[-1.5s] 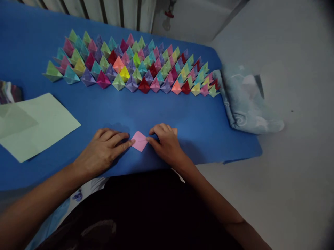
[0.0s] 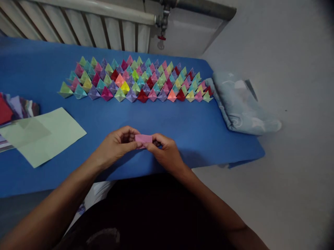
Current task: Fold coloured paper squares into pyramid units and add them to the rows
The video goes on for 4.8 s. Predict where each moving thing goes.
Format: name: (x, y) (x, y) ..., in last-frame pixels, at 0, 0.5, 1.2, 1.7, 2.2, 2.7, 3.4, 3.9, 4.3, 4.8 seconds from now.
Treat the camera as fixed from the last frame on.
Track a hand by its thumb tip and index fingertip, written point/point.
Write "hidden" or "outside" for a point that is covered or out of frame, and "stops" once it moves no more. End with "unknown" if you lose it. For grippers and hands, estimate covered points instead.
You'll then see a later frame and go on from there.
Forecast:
pink folded origami paper: (144, 140) (142, 147) (142, 148) (143, 147) (144, 144) (143, 144) stops
left hand: (142, 140)/(140, 138) (139, 147)/(141, 146) (136, 150)/(141, 150) (138, 151)/(146, 147) (140, 149)/(143, 147) (141, 142)/(137, 145) (142, 143)/(136, 146) (138, 148)/(143, 146) (130, 150)/(143, 147) (128, 153)/(141, 148)
right hand: (145, 142)/(145, 145) (145, 147)/(140, 146) (148, 151)/(144, 153) (150, 150)/(147, 151) (149, 147)/(148, 150) (149, 145)/(149, 149) (149, 144)/(148, 146) (147, 144)/(150, 147) (150, 145)/(153, 146) (147, 149)/(141, 149)

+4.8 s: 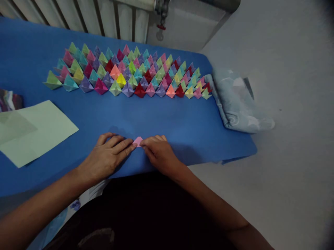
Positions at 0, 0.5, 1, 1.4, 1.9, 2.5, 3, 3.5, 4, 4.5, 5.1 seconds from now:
pink folded origami paper: (138, 142) (137, 143) (142, 143) (139, 136) (144, 144) (148, 156) (151, 160) (145, 163) (147, 164) (151, 174) (148, 168)
left hand: (124, 151)/(137, 145) (125, 152)/(132, 148) (140, 144)/(138, 145) (138, 138)/(137, 139) (142, 146)/(144, 137) (146, 156)/(148, 148) (153, 168)/(147, 152) (147, 173)/(137, 150) (153, 173)/(145, 164) (153, 178)/(146, 184) (153, 167)/(144, 169)
right hand: (144, 146)/(137, 146) (143, 146)/(139, 147) (157, 141)/(155, 140) (148, 141)/(149, 138) (147, 148)/(142, 144) (158, 161)/(148, 160) (160, 162)/(152, 164) (161, 163)/(154, 155) (150, 166)/(152, 166) (151, 163)/(153, 170) (147, 160)/(149, 161)

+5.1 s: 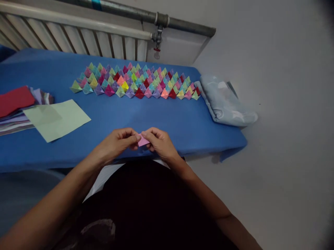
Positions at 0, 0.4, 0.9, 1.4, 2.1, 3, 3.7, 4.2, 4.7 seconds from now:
pink folded origami paper: (142, 140) (142, 132) (142, 131) (143, 130) (143, 130) (143, 130) (143, 130) (142, 129) (143, 133)
left hand: (145, 136)/(140, 143) (140, 129)/(138, 136) (139, 127)/(137, 129) (136, 132)/(142, 132) (140, 130)/(142, 132) (141, 126)/(137, 130) (133, 133)/(143, 128) (135, 131)/(141, 128) (141, 129)/(142, 130)
right hand: (141, 133)/(144, 138) (143, 131)/(144, 127) (146, 131)/(144, 133) (145, 132)/(143, 133) (147, 130)/(145, 134) (146, 126)/(147, 131) (147, 128)/(149, 130) (147, 129)/(149, 130) (151, 126)/(153, 128)

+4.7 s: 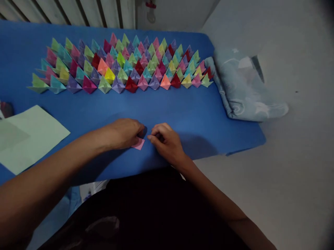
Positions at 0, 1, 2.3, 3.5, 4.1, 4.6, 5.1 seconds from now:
pink folded origami paper: (139, 144) (135, 138) (138, 137) (137, 137) (137, 137) (133, 138) (133, 138)
left hand: (136, 139)/(138, 139) (133, 138)/(133, 139) (134, 138)/(134, 142) (133, 137)/(131, 142) (134, 145)/(140, 138) (131, 150)/(137, 140) (126, 150)/(135, 142)
right hand: (149, 136)/(151, 138) (138, 139)/(140, 145) (143, 138)/(140, 139) (141, 133)/(143, 137) (142, 134)/(146, 138) (137, 135)/(135, 139) (136, 135)/(136, 137)

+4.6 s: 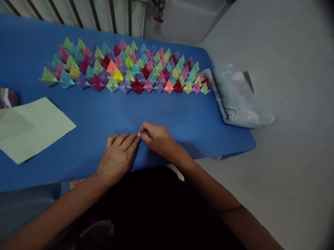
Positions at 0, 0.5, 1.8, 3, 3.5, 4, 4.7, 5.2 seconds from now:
pink folded origami paper: (139, 135) (138, 135) (140, 135) (141, 138) (141, 137) (142, 139) stops
left hand: (136, 145)/(142, 137) (131, 146)/(140, 139) (133, 146)/(140, 137) (134, 141)/(136, 137) (137, 136)/(138, 136) (133, 138)/(136, 138) (143, 139)/(140, 134) (140, 139)/(138, 136)
right hand: (142, 133)/(140, 136) (141, 132)/(141, 134) (141, 134)/(142, 134) (148, 138)/(142, 138) (143, 135)/(140, 137) (146, 136)/(145, 138) (149, 142)/(144, 142) (148, 145)/(143, 144)

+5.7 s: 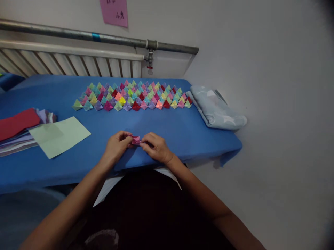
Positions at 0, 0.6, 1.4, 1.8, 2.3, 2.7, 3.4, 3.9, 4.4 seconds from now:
pink folded origami paper: (136, 141) (138, 144) (138, 145) (135, 140) (137, 139) (137, 148) (141, 145) stops
left hand: (133, 137)/(133, 136) (137, 141)/(139, 140) (138, 140)/(138, 140) (133, 137)/(134, 135) (137, 139)/(136, 136) (138, 144)/(141, 144) (137, 141)/(141, 142) stops

